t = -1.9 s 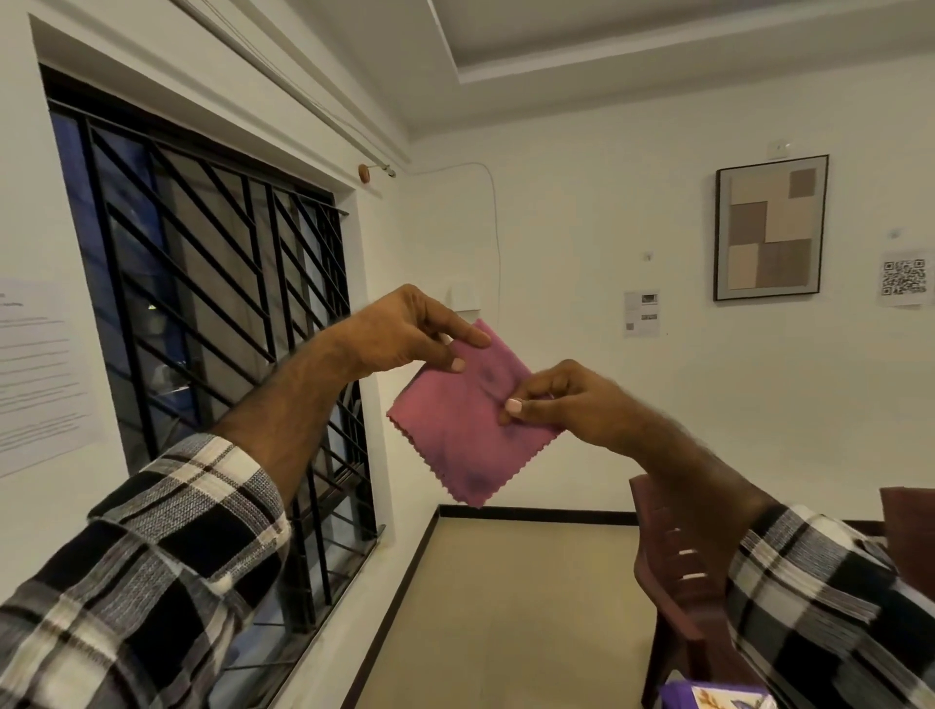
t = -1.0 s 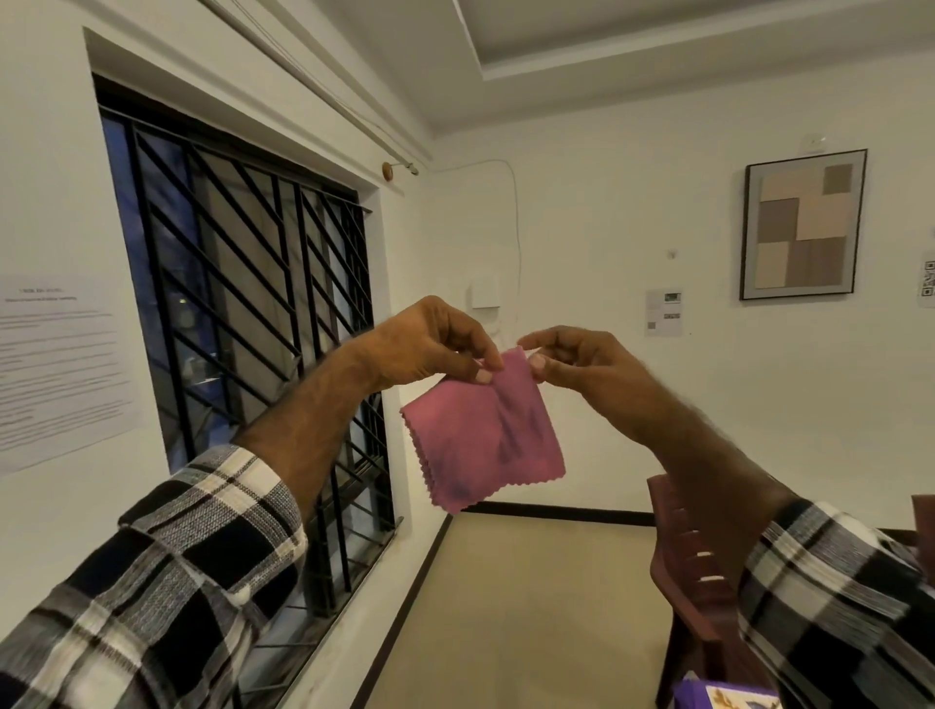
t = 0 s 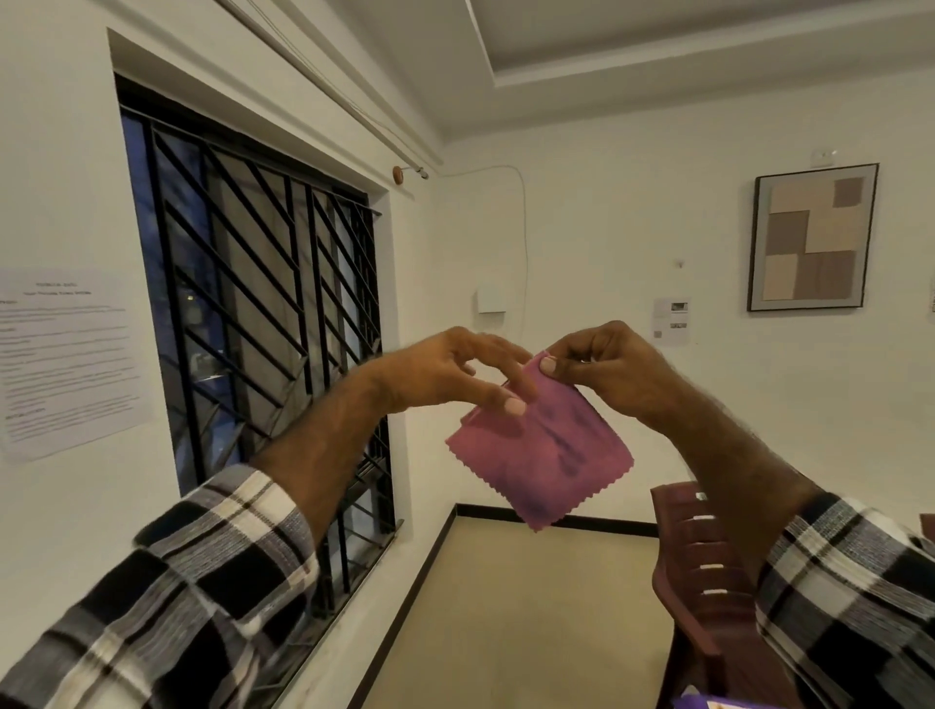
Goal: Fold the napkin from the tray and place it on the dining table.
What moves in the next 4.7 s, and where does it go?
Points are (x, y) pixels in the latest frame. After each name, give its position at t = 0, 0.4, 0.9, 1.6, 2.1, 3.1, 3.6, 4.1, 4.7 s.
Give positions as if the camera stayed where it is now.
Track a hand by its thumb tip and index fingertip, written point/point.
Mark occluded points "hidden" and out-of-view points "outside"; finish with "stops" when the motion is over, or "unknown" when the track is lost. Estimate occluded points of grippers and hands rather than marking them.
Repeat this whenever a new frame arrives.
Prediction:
pink cloth napkin: (539, 443) (566, 438) (539, 455) (502, 425) (502, 436) (560, 673) outside outside outside
left hand: (522, 404)/(531, 391) (496, 435)/(493, 441) (534, 376)/(520, 335) (490, 346)/(493, 338) (518, 371)/(516, 343) (534, 653)/(536, 628) outside/(631, 705) outside outside
right hand: (548, 358)/(535, 367) (576, 357)/(566, 365) (546, 360)/(543, 357) (592, 417)/(580, 429) (529, 391)/(540, 414) (593, 659)/(584, 643) outside/(668, 708) outside outside

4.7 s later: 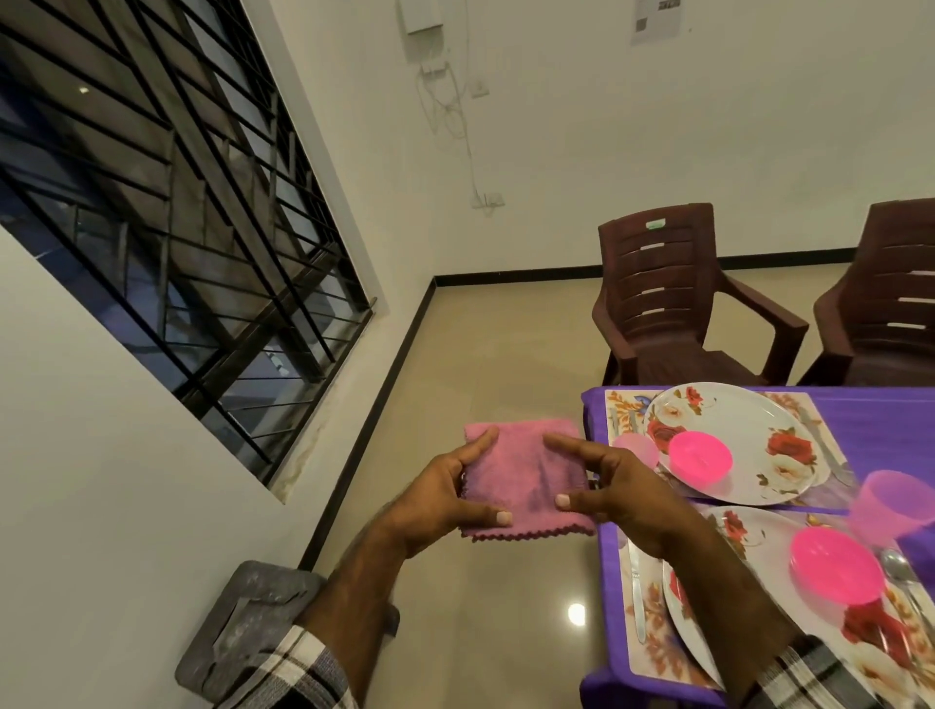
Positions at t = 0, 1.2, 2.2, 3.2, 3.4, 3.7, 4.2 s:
pink cloth napkin: (524, 478) (443, 484) (447, 511) (431, 512) (441, 530) (514, 554) (772, 655)
left hand: (515, 525)/(498, 432) (429, 460)/(442, 442) (445, 464)/(447, 468) (401, 511)/(428, 463) (420, 514)/(448, 471) (492, 534)/(522, 495) (722, 626)/(768, 584)
right hand: (556, 506)/(544, 440) (473, 454)/(468, 446) (456, 534)/(469, 553) (449, 502)/(465, 468) (457, 530)/(465, 496) (523, 572)/(535, 535) (792, 705)/(813, 672)

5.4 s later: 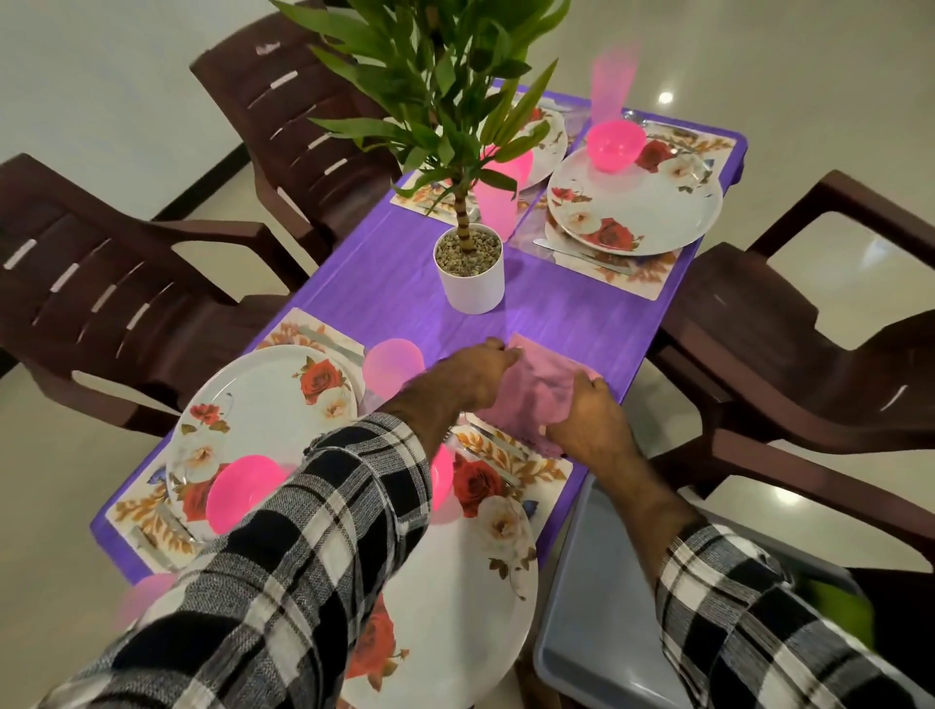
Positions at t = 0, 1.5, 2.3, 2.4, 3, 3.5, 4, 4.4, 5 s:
green cloth napkin: (836, 608) (809, 662) (793, 681) (803, 686) outside outside hidden hidden hidden
left hand: (477, 385)/(515, 348) outside/(735, 702) outside/(754, 665) outside/(772, 675) outside unknown
right hand: (538, 418)/(571, 387) outside (789, 691)/(786, 682) (797, 681)/(804, 683) outside unknown

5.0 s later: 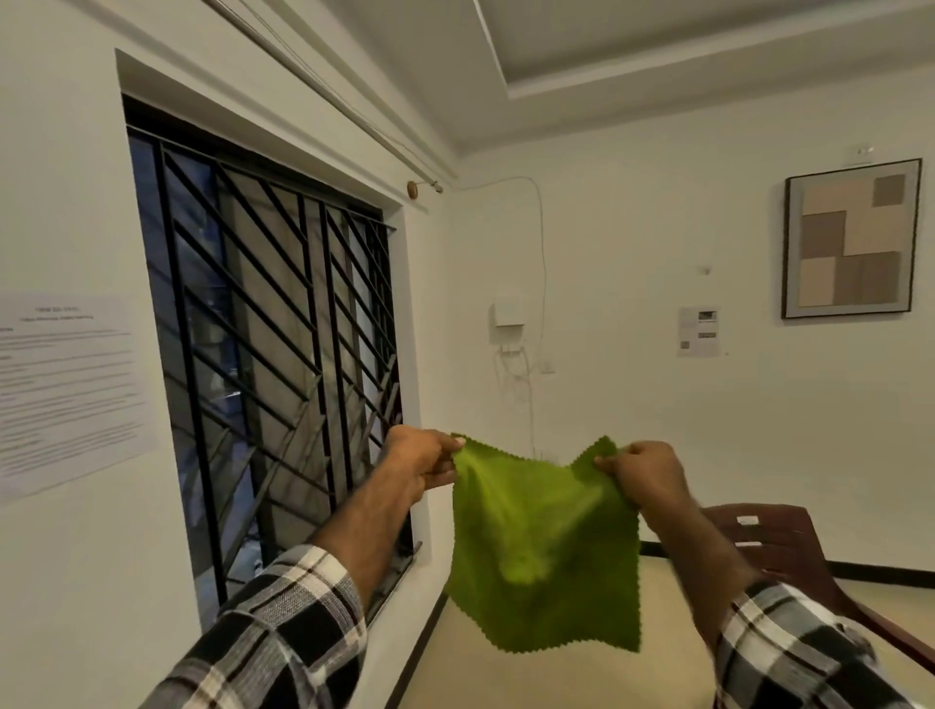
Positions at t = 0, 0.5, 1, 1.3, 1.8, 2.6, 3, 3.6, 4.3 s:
green cloth napkin: (545, 548) (546, 541) (529, 546) (531, 552) (541, 578) (527, 535) (535, 545) (524, 532) (524, 515)
left hand: (465, 449)/(461, 451) (521, 448)/(518, 446) (513, 446)/(514, 446) (510, 438)/(511, 440) (514, 443)/(522, 448) (491, 415)/(497, 419) (523, 417)/(525, 423) (502, 423)/(501, 425) (470, 438)/(471, 440)
right hand: (592, 461)/(607, 471) (535, 439)/(537, 448) (544, 437)/(530, 459) (555, 431)/(536, 431) (533, 459)/(524, 446) (561, 438)/(565, 436) (533, 430)/(542, 436) (535, 449)/(546, 465) (567, 446)/(565, 440)

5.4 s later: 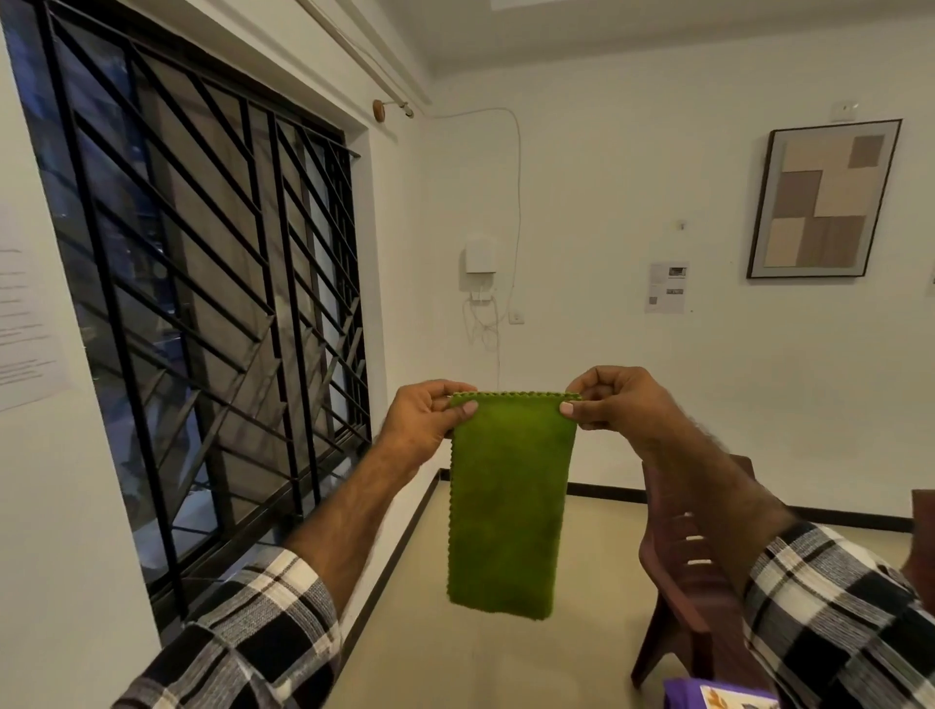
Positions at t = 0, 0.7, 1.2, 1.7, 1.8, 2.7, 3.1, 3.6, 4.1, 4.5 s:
green cloth napkin: (508, 501) (564, 485) (531, 499) (551, 510) (552, 509) (511, 483) (481, 480) (511, 484) (505, 474) (508, 508)
left hand: (473, 409)/(473, 397) (468, 431)/(472, 439) (522, 381)/(521, 381) (535, 384)/(530, 383) (535, 386)/(536, 387) (518, 349)/(514, 357) (470, 351)/(468, 358) (454, 345)/(451, 352) (393, 404)/(397, 412) (451, 435)/(447, 440)
right hand: (563, 412)/(569, 403) (570, 396)/(564, 396) (538, 389)/(534, 390) (552, 394)/(549, 394) (552, 396)/(549, 395) (514, 415)/(536, 434) (590, 566)/(590, 549) (545, 452)/(552, 462) (609, 437)/(610, 442) (581, 468)/(570, 471)

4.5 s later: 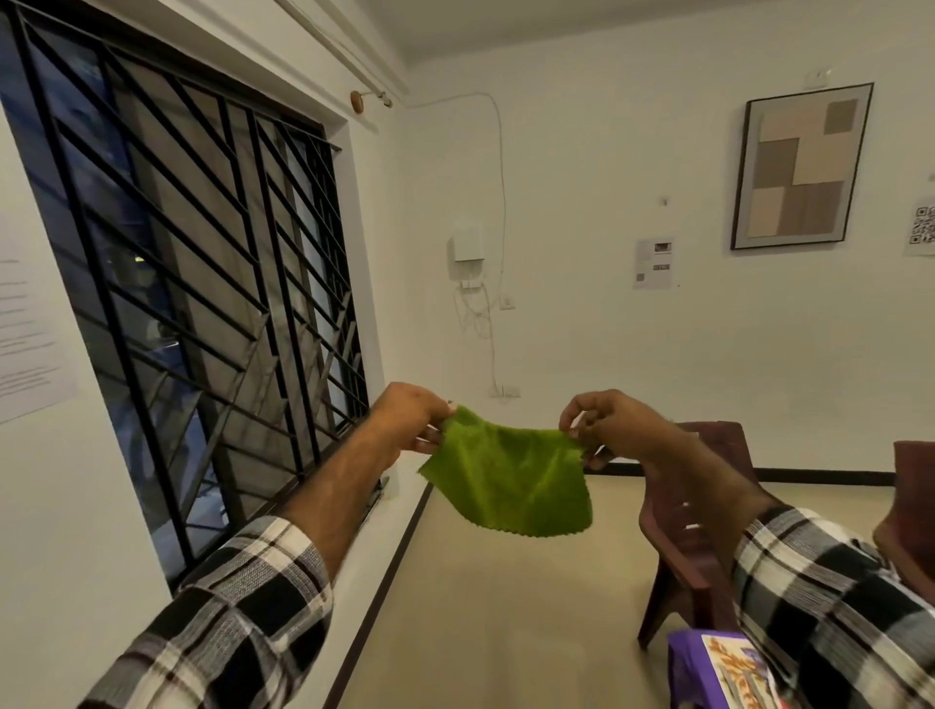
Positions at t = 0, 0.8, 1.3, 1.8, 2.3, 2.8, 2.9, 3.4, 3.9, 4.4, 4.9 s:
green cloth napkin: (511, 475) (522, 477) (492, 449) (516, 444) (581, 453) (616, 434) (623, 434) (647, 460) (631, 452) (610, 467) (609, 475)
left hand: (453, 411)/(449, 416) (509, 402)/(515, 408) (478, 381)/(485, 381) (466, 387)/(473, 392) (513, 399)/(519, 409) (558, 362)/(558, 382) (567, 363)/(563, 380) (579, 403)/(567, 407) (598, 427)/(578, 434) (601, 422)/(592, 428) (591, 410)/(591, 427)
right hand: (578, 433)/(568, 436) (522, 416)/(539, 386) (534, 448)/(544, 444) (575, 390)/(569, 383) (617, 390)/(616, 423) (672, 358)/(658, 391) (684, 355)/(670, 389) (663, 374)/(663, 396) (634, 364)/(634, 382) (598, 369)/(596, 384) (622, 421)/(627, 420)

